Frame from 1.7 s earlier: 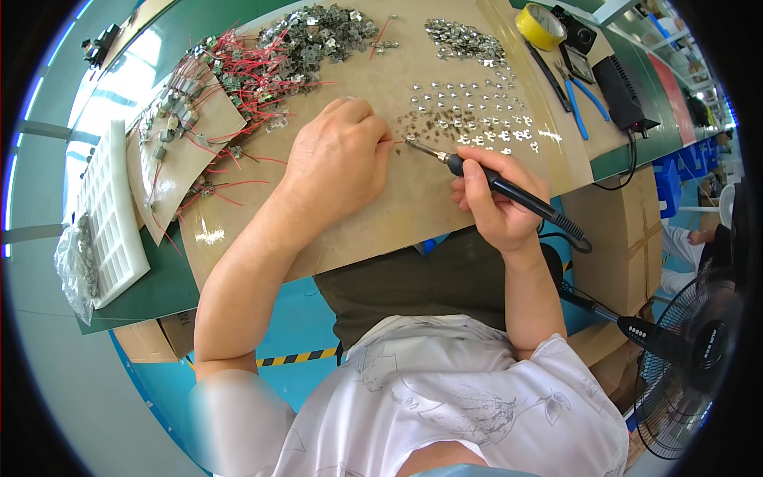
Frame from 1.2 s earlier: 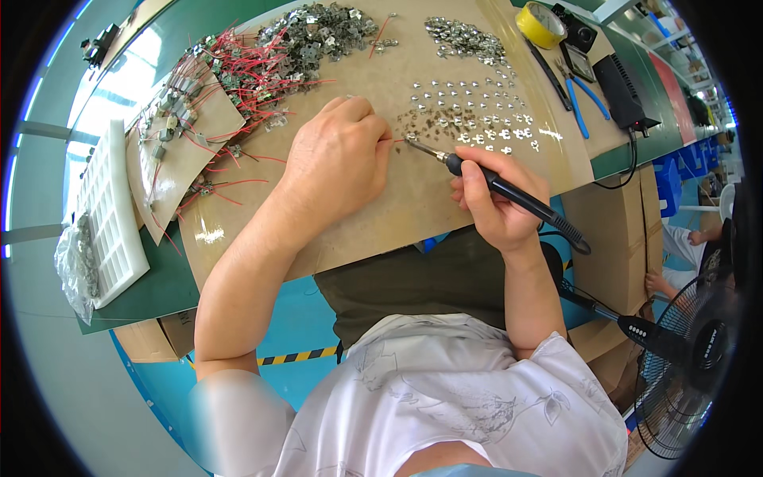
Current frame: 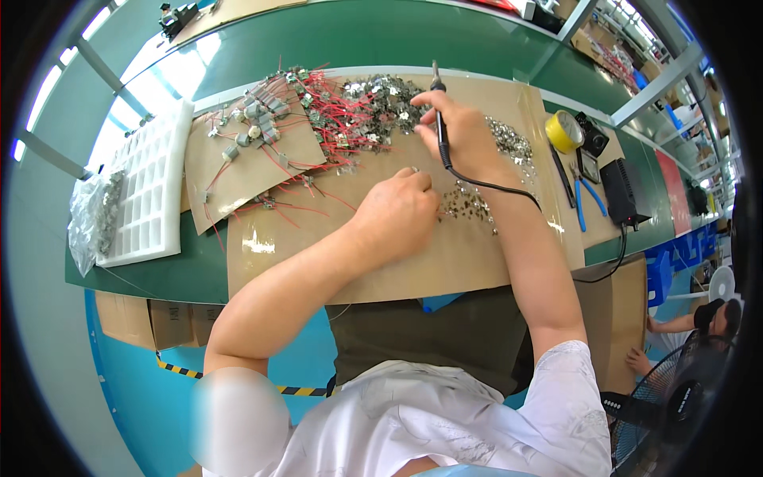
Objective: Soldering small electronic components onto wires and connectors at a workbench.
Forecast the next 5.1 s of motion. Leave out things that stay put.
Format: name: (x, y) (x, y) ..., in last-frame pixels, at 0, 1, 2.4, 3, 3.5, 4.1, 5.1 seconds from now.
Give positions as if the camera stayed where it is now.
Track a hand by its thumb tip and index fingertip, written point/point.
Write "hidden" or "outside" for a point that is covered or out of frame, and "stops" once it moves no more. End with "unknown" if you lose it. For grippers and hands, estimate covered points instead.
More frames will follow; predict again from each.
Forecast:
black soldering iron: (441, 122) (456, 163) (480, 166) (458, 179) (451, 188) (443, 193) (502, 233)
motor and circuit board with red wires: hidden (431, 211) (143, 117) hidden hidden hidden hidden
motor and circuit board with red wires: (207, 191) (207, 191) (207, 191) (207, 191) (221, 202) (402, 255) (411, 242)
left hand: (430, 215)/(427, 210) (425, 216)/(425, 211) (138, 108)/(134, 119) (205, 132)/(199, 129) (227, 153)/(221, 157) (348, 237)/(345, 218) (400, 166)/(393, 166)
right hand: (424, 125)/(420, 101) (442, 164)/(436, 142) (452, 160)/(455, 138) (443, 181)/(434, 163) (444, 190)/(431, 174) (437, 197)/(422, 184) (480, 223)/(478, 202)

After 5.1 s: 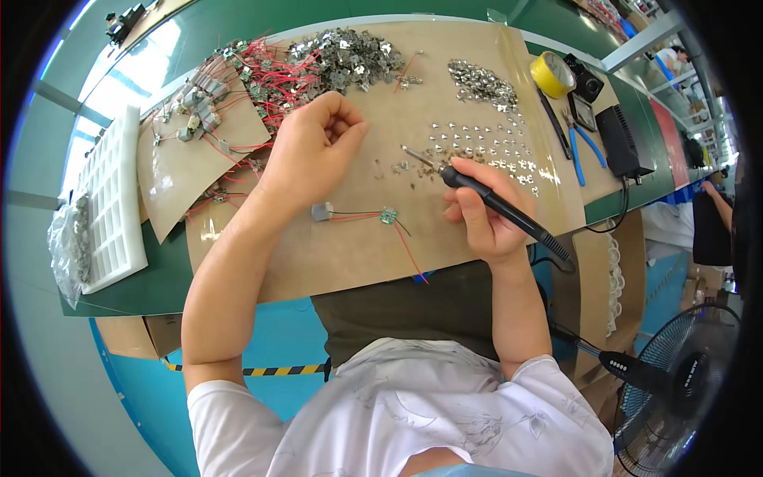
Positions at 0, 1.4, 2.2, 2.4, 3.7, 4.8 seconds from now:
black soldering iron: (489, 198) (482, 207) (489, 208) (477, 207) (431, 217) (482, 211)
motor and circuit board with red wires: (381, 216) (381, 216) (381, 216) (381, 216) (372, 179) (382, 181)
left hand: (361, 129)/(352, 131) (373, 167)/(371, 165) (374, 160)/(370, 157) (361, 128)/(362, 128) (373, 171)/(366, 164) (381, 165)/(373, 161)
right hand: (461, 188)/(456, 163) (456, 187)/(449, 175) (465, 188)/(458, 173) (443, 202)/(443, 178) (403, 211)/(408, 172) (458, 193)/(451, 177)

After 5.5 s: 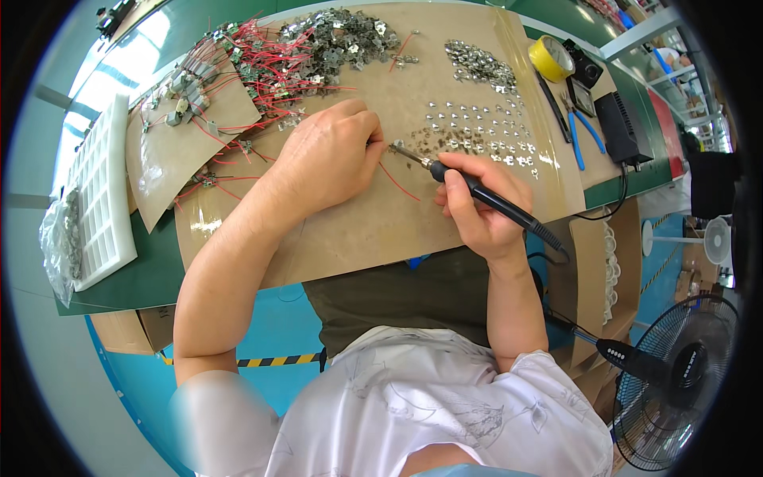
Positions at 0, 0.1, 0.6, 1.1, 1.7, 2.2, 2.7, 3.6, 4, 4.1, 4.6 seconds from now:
black soldering iron: (479, 191) (480, 190) (498, 176) (459, 147) (452, 159) (451, 160) (496, 174) (505, 198) (498, 197) stops
motor and circuit board with red wires: (379, 162) (380, 161) (380, 162) (379, 161) (379, 160) (374, 158) (338, 135) (393, 168) (402, 146) stops
small square metal plate: (397, 145) (397, 145) (398, 144) (397, 145) (397, 144) (392, 145) (375, 117) hidden hidden hidden hidden
left hand: (376, 143)/(368, 141) (376, 142)/(368, 141) (378, 144)/(368, 141) (377, 144)/(369, 142) (377, 144)/(370, 141) (370, 140)/(362, 136) (338, 87)/(328, 87) (394, 136)/(391, 133) (396, 144)/(391, 142) stops
right hand: (456, 172)/(449, 156) (456, 173)/(448, 157) (474, 155)/(470, 131) (443, 135)/(434, 115) (437, 149)/(427, 131) (436, 150)/(427, 133) (467, 157)/(475, 127) (481, 182)/(480, 165) (476, 182)/(475, 166) stops

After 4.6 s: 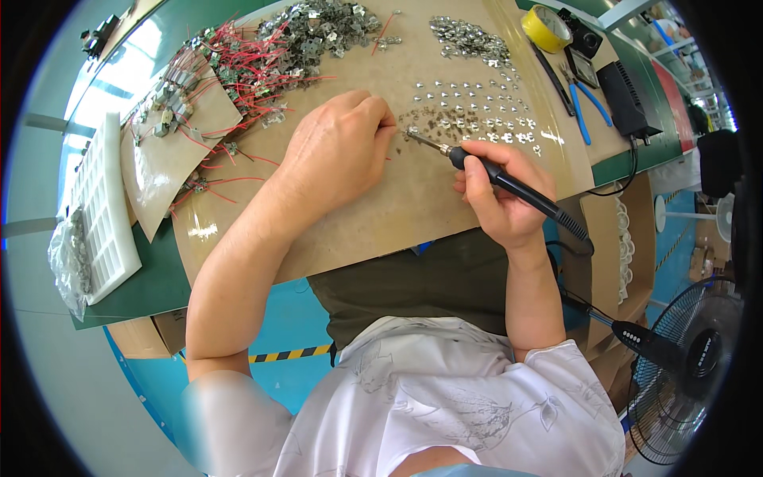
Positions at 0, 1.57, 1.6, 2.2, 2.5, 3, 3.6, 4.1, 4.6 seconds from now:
motor and circuit board with red wires: (392, 130) (371, 153) (371, 153) (390, 135) (392, 135) (394, 134) stops
left hand: (387, 129)/(380, 125) (372, 153)/(372, 148) (371, 155)/(371, 149) (380, 139)/(372, 136) (379, 142)/(375, 136) (387, 135)/(383, 134) stops

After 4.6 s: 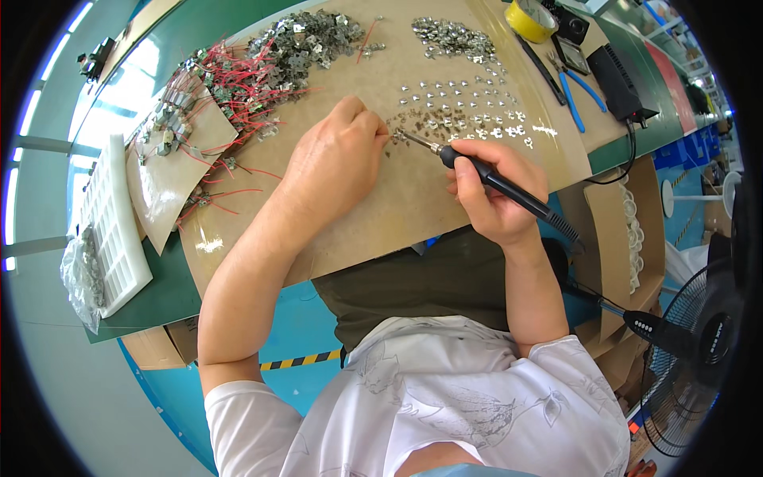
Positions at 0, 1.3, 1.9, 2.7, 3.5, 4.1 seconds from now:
black soldering iron: (489, 176) (348, 38) (404, 66) (401, 71) (401, 87) (391, 98)
motor and circuit board with red wires: (387, 136) hidden (385, 137) (322, 143) (107, 161) hidden
motor and circuit board with red wires: hidden hidden hidden (142, 161) (142, 161) (168, 145)
left hand: (381, 137)/(376, 135) (379, 137)/(375, 135) (382, 143)/(378, 140) (307, 170)/(295, 172) (93, 157)/(100, 163) (173, 151)/(172, 141)
right hand: (465, 160)/(459, 144) (349, 50)/(333, 33) (390, 74)/(368, 49) (379, 79)/(361, 54) (378, 96)/(358, 75) (385, 106)/(362, 94)

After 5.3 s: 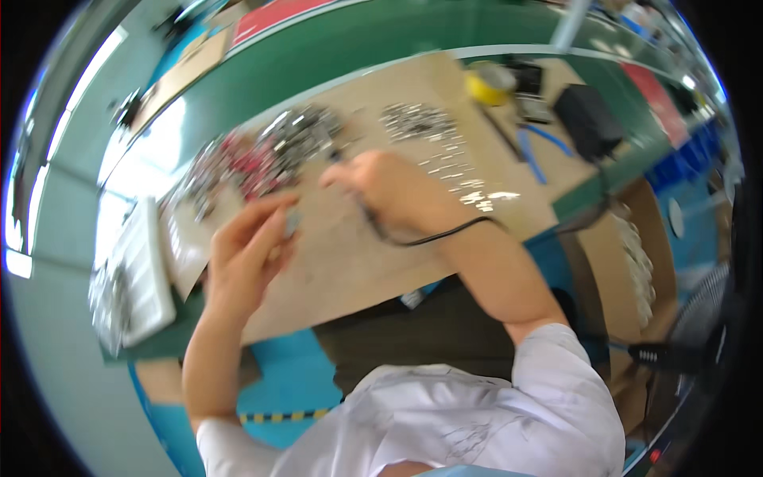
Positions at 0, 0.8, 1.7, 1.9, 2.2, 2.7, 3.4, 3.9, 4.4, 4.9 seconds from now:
black soldering iron: (354, 191) (347, 202) (354, 218) (358, 221) (399, 214) (412, 232) (408, 216) (434, 219) (418, 229) (413, 228)
motor and circuit board with red wires: (291, 223) (314, 298) (307, 301) (308, 304) stops
left hand: (275, 221)/(287, 205) (282, 264)/(274, 251) (315, 220)/(320, 180) (325, 228)/(328, 201) (328, 225)/(323, 224) (318, 220)/(314, 218) (343, 220)/(343, 205) (337, 217)/(332, 204) (319, 224)/(315, 219) (317, 227)/(317, 225)
right hand: (354, 193)/(328, 182) (341, 209)/(322, 203) (331, 223)/(315, 206) (340, 223)/(323, 207) (372, 219)/(366, 188) (385, 228)/(379, 208) (382, 221)/(384, 186) (413, 202)/(401, 192) (395, 218)/(388, 211) (391, 220)/(384, 211)

